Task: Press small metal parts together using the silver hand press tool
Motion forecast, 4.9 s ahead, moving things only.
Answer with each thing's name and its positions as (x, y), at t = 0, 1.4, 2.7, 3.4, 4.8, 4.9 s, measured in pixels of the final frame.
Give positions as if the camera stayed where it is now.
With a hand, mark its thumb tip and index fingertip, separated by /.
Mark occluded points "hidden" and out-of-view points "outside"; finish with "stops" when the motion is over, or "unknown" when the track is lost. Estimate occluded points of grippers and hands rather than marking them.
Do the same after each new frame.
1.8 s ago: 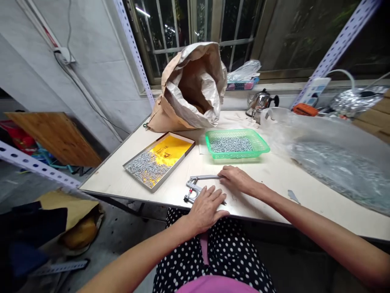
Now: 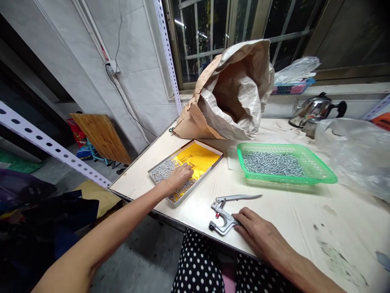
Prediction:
silver hand press tool: (229, 215) (229, 214) (234, 215) (231, 216) (241, 207) (242, 207)
left hand: (190, 174)/(190, 179) (210, 210)/(208, 209) (224, 226)/(217, 223) (221, 226)/(211, 227) (242, 217)/(238, 203) (243, 221)/(241, 203)
right hand: (238, 223)/(232, 222) (231, 210)/(227, 205) (242, 230)/(242, 212) (243, 231)/(247, 210) (248, 217)/(248, 205) (248, 216)/(248, 203)

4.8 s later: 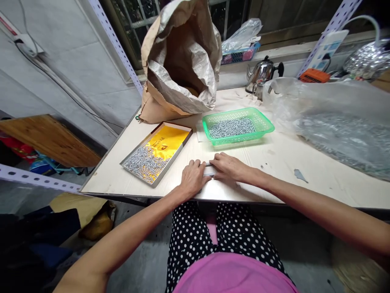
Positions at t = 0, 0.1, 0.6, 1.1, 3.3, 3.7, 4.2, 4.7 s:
silver hand press tool: (208, 171) (210, 170) (198, 176) (197, 178) hidden (202, 167) (202, 167) (205, 173)
left hand: (210, 178)/(207, 168) (211, 180)/(209, 168) (234, 201)/(228, 187) (233, 205)/(226, 184) unknown
right hand: (215, 177)/(214, 168) (215, 176)/(214, 166) (210, 160)/(210, 161) (177, 181)/(179, 182) (158, 143)/(156, 144) (199, 171)/(194, 171) (206, 182)/(206, 181) (223, 179)/(222, 181)

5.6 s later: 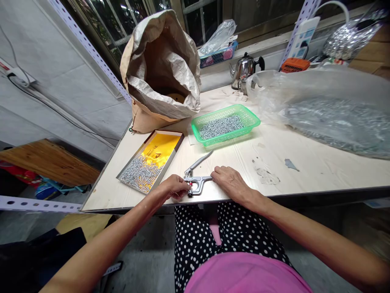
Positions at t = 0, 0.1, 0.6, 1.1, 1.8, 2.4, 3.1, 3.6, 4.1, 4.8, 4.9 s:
silver hand press tool: (199, 177) (199, 178) (199, 179) (200, 180) (198, 180) (202, 179) (208, 178) (196, 179) (194, 183) stops
left hand: (197, 188)/(186, 190) (198, 190)/(187, 192) (195, 190)/(189, 194) (197, 193)/(190, 197) (197, 193)/(189, 197) (205, 188)/(203, 169) (211, 180)/(207, 180) (221, 191)/(218, 175) (234, 200)/(226, 183) (235, 202)/(224, 177) (234, 201)/(224, 177)
right hand: (216, 177)/(216, 181) (216, 178)/(216, 181) (213, 177)/(213, 180) (211, 185)/(207, 174) (209, 185)/(200, 164) (210, 185)/(205, 170) (214, 177)/(216, 177) (215, 169)/(214, 165) (194, 176)/(192, 176) (184, 189)/(185, 190) (181, 186)/(182, 188)

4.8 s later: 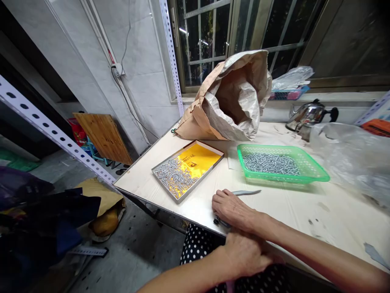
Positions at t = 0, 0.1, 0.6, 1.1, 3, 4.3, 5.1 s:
silver hand press tool: (232, 208) (230, 211) (232, 211) (236, 214) (248, 213) (238, 210) (239, 214)
left hand: (287, 265)/(272, 223) (286, 263)/(273, 224) (289, 266)/(277, 228) (305, 276)/(285, 226) (239, 211)/(236, 205) (235, 212)/(228, 216) (233, 224)/(224, 225)
right hand: (216, 211)/(216, 213) (214, 207)/(215, 209) (219, 207)/(216, 207) (228, 175)/(227, 176) (240, 201)/(233, 198) (256, 220)/(251, 218) (253, 228)/(249, 207)

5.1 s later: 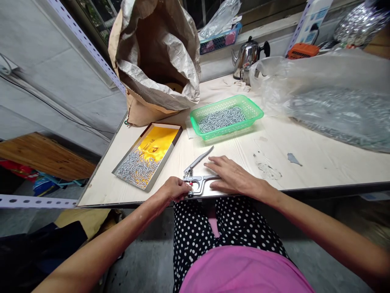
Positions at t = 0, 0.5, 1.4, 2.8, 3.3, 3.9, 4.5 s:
silver hand press tool: (199, 177) (199, 177) (207, 174) (193, 183) (194, 180) (192, 184) (190, 183)
left hand: (195, 188)/(187, 193) (195, 188)/(187, 193) (204, 181)/(207, 159) (192, 206)/(192, 192) (186, 209)/(187, 197) (142, 162)/(147, 165) (148, 160)/(151, 163)
right hand: (211, 183)/(205, 168) (210, 182)/(202, 158) (212, 184)/(209, 164) (195, 179)/(192, 179) (178, 191)/(180, 193) (203, 132)/(201, 119) (198, 187)/(192, 181)

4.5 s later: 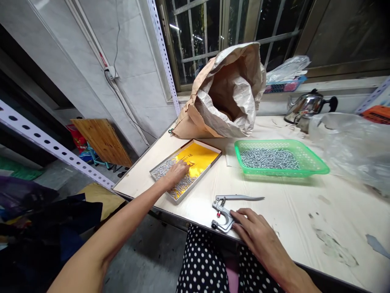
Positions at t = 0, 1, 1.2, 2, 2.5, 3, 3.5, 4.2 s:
left hand: (186, 170)/(187, 175) (192, 174)/(186, 174) (185, 175)/(181, 174) (214, 210)/(211, 209) (225, 216)/(216, 219) (227, 220)/(216, 219) (229, 224)/(218, 220) (225, 223)/(216, 221)
right hand: (237, 222)/(229, 212) (185, 167)/(187, 170) (180, 168)/(180, 171) (239, 218)/(234, 213) (246, 222)/(241, 217) (246, 222)/(241, 218) (249, 206)/(243, 202) (238, 186)/(238, 189)

